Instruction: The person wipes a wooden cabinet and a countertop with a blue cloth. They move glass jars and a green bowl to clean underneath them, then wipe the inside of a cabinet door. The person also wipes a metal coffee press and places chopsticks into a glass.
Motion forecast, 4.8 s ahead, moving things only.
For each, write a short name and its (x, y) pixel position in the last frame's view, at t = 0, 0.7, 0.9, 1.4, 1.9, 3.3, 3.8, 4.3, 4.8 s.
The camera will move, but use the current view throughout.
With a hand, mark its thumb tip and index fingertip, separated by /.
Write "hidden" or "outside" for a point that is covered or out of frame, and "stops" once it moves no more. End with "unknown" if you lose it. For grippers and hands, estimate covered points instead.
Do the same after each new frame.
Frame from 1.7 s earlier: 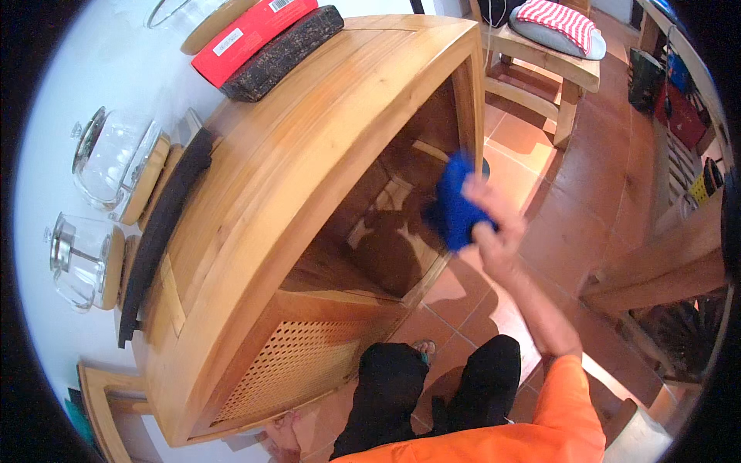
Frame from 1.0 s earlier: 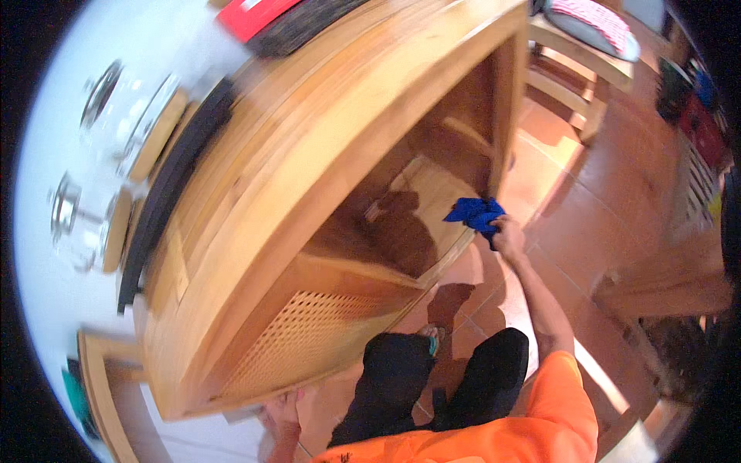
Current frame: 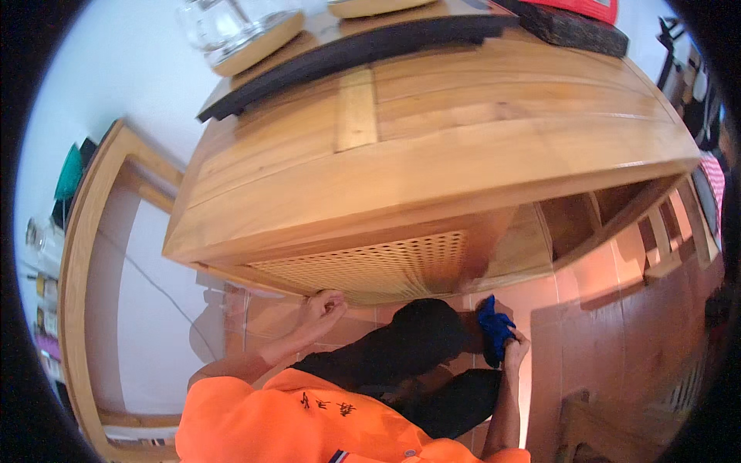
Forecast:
blue cloth: (494, 329) (500, 334) (501, 336) (513, 338) (556, 302) (352, 259) (291, 310) (390, 312) (410, 289)
wooden sliding door with woven cane panel: (370, 264) (420, 247) (466, 232) (543, 224) (557, 241) stops
left hand: (344, 304)/(342, 295) (481, 302)/(492, 264) (525, 293)/(536, 254) (591, 277)/(600, 237) (422, 326)/(449, 323) (288, 226)/(285, 191) (294, 230)/(289, 191) (288, 238)/(275, 185) (275, 231)/(250, 183)
right hand: (509, 343)/(508, 328) (511, 350)/(513, 338) (513, 350)/(516, 336) (520, 365)/(530, 342) (551, 357)/(580, 328) (306, 263)/(294, 249) (267, 303)/(265, 272) (363, 299)/(366, 284) (417, 269)/(422, 257)

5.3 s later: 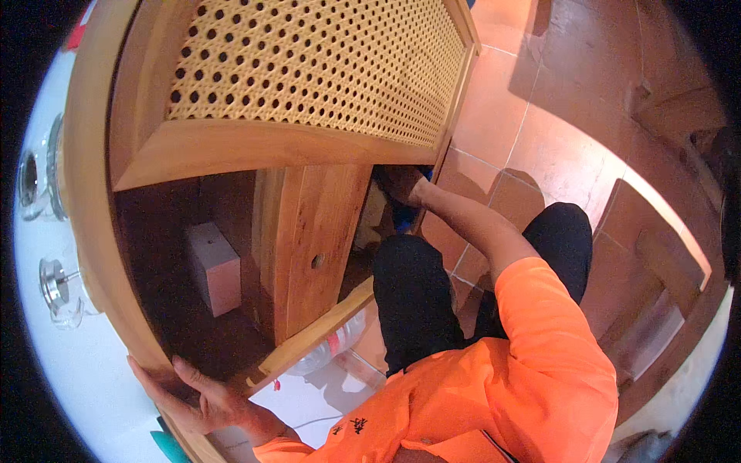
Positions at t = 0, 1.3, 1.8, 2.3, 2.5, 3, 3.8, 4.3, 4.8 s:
blue cloth: (403, 203) (367, 231) (412, 185) (491, 136) (464, 43) (429, 198) outside outside (199, 369)
left hand: (167, 361)/(132, 360) (167, 366)/(132, 367) (166, 357)/(132, 357) (178, 356)/(136, 352) (169, 353)/(131, 353) (175, 352)/(132, 356) (172, 356)/(124, 354) (196, 367)/(148, 350) outside
right hand: (386, 185)/(378, 173) (358, 248)/(355, 244) (391, 196)/(388, 187) (498, 124)/(496, 116) (478, 46)/(482, 27) (428, 198)/(429, 192) unknown

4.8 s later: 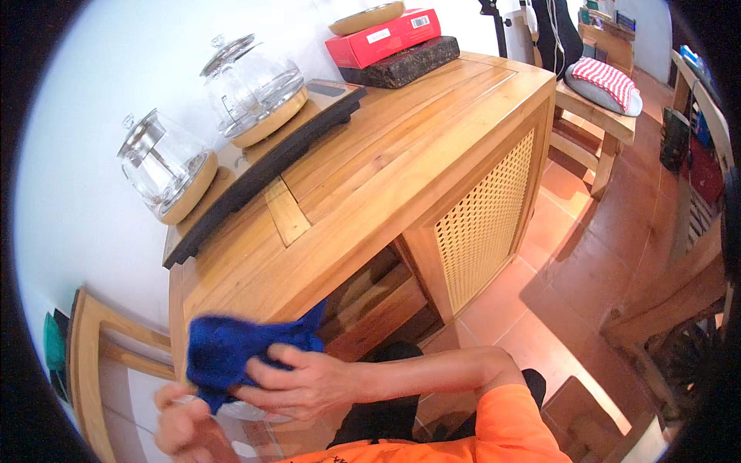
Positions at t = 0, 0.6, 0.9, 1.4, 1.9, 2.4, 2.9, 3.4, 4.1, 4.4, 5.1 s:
blue cloth: (245, 350) (521, 111) (346, 229) (516, 88) (515, 86) (513, 93) (468, 87) (360, 173) (233, 315) (364, 234) (445, 80)
gold electric tea station with two glass kettles: (237, 168) (237, 168) (237, 168) (237, 168) (237, 168) (237, 168) (237, 168) (237, 168) (237, 168) (236, 169) (247, 189)
left hand: outside/(182, 440) (241, 372)/(238, 331) (239, 374)/(234, 333) (249, 380)/(238, 329) (243, 374)/(245, 319) (242, 377)/(249, 337) (250, 390)/(265, 355) (254, 380)/(263, 336) (180, 343)/(189, 332) (197, 275)/(214, 279) (202, 270)/(212, 272)
right hand: (271, 405)/(243, 389) (539, 87)/(526, 72) (364, 248)/(355, 229) (520, 66)/(515, 60) (514, 67)/(515, 50) (525, 73)/(520, 64) (448, 80)/(453, 81) (346, 196)/(342, 175) (239, 339)/(228, 317) (412, 228)/(395, 203) (362, 118)/(370, 132)

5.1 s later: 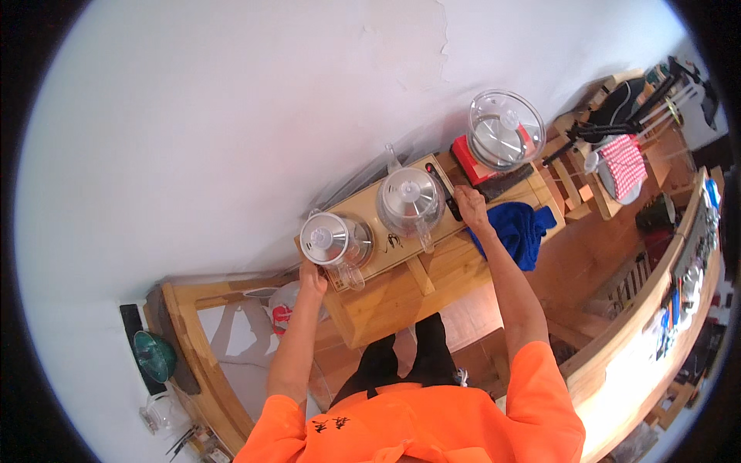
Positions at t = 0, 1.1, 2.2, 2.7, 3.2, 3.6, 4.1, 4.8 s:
blue cloth: (516, 231) (516, 231) (516, 231) (441, 238) (442, 210) (398, 203) (471, 305) (441, 283)
gold electric tea station with two glass kettles: (382, 231) (325, 269) (327, 286) (327, 281) (328, 282) (328, 278) (332, 277) (361, 253)
left hand: (310, 249)/(315, 247) (251, 305)/(254, 301) (256, 299)/(260, 296) (254, 299)/(258, 297) (256, 299)/(262, 296) (254, 296)/(259, 294) (261, 296)/(266, 294) (288, 276)/(294, 275)
right hand: (457, 187)/(455, 190) (386, 251)/(388, 243) (453, 247)/(462, 232) (436, 256)/(433, 235) (441, 222)/(437, 203) (390, 219)/(377, 209) (481, 295)/(472, 280) (446, 268)/(441, 243)

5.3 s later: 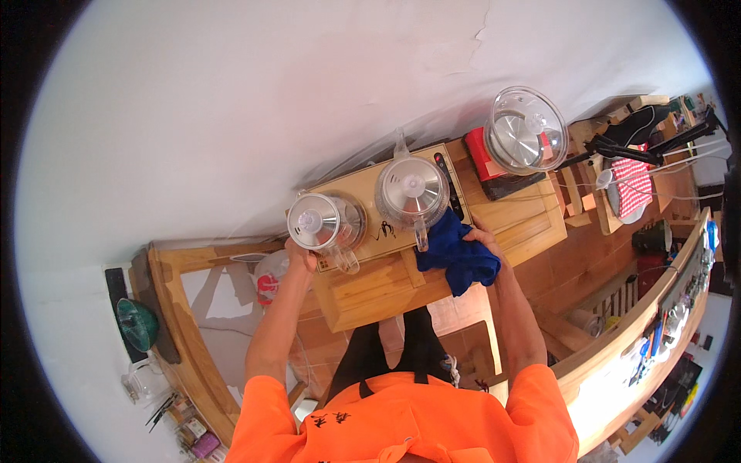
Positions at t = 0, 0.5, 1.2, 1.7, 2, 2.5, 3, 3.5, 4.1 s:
blue cloth: (459, 252) (469, 245) (346, 302) (304, 234) (342, 319) (321, 319) (175, 261) (198, 356) (124, 267)
gold electric tea station with two glass kettles: (382, 214) (391, 204) (345, 233) stops
left hand: (298, 221)/(304, 220) (313, 207)/(319, 202) (304, 290)/(311, 286) (307, 342)/(314, 341) (324, 346)/(332, 343) (308, 355)/(314, 349) (189, 365)/(187, 355) (163, 353)/(160, 346) (166, 355)/(171, 349)
right hand: (467, 239)/(459, 213) (479, 228)/(473, 206) (350, 308)/(339, 294) (314, 235)/(305, 217) (351, 318)/(330, 314) (317, 304)/(308, 298) (173, 247)/(163, 235) (210, 356)/(201, 357) (123, 258)/(116, 257)

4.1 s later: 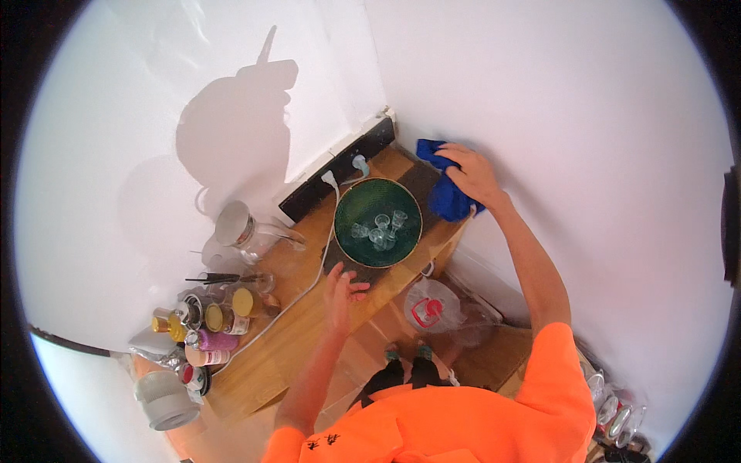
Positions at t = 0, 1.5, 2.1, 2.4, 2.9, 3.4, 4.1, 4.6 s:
blue cloth: (449, 182) (445, 293) (382, 315) (307, 349) (234, 405) (309, 347) (449, 343) (443, 341)
left hand: (345, 274)/(341, 264) (360, 260)/(351, 253) (342, 367)/(349, 361) (320, 400)/(325, 394) (294, 430)/(297, 424) (299, 414)/(305, 408) (350, 252)/(346, 244) (366, 241)/(368, 225)
right hand: (450, 170)/(439, 153) (457, 279)/(443, 269) (398, 309)/(380, 298) (306, 364)/(295, 357) (241, 420)/(231, 417) (316, 351)/(301, 345) (467, 332)/(454, 316) (456, 334)/(446, 319)

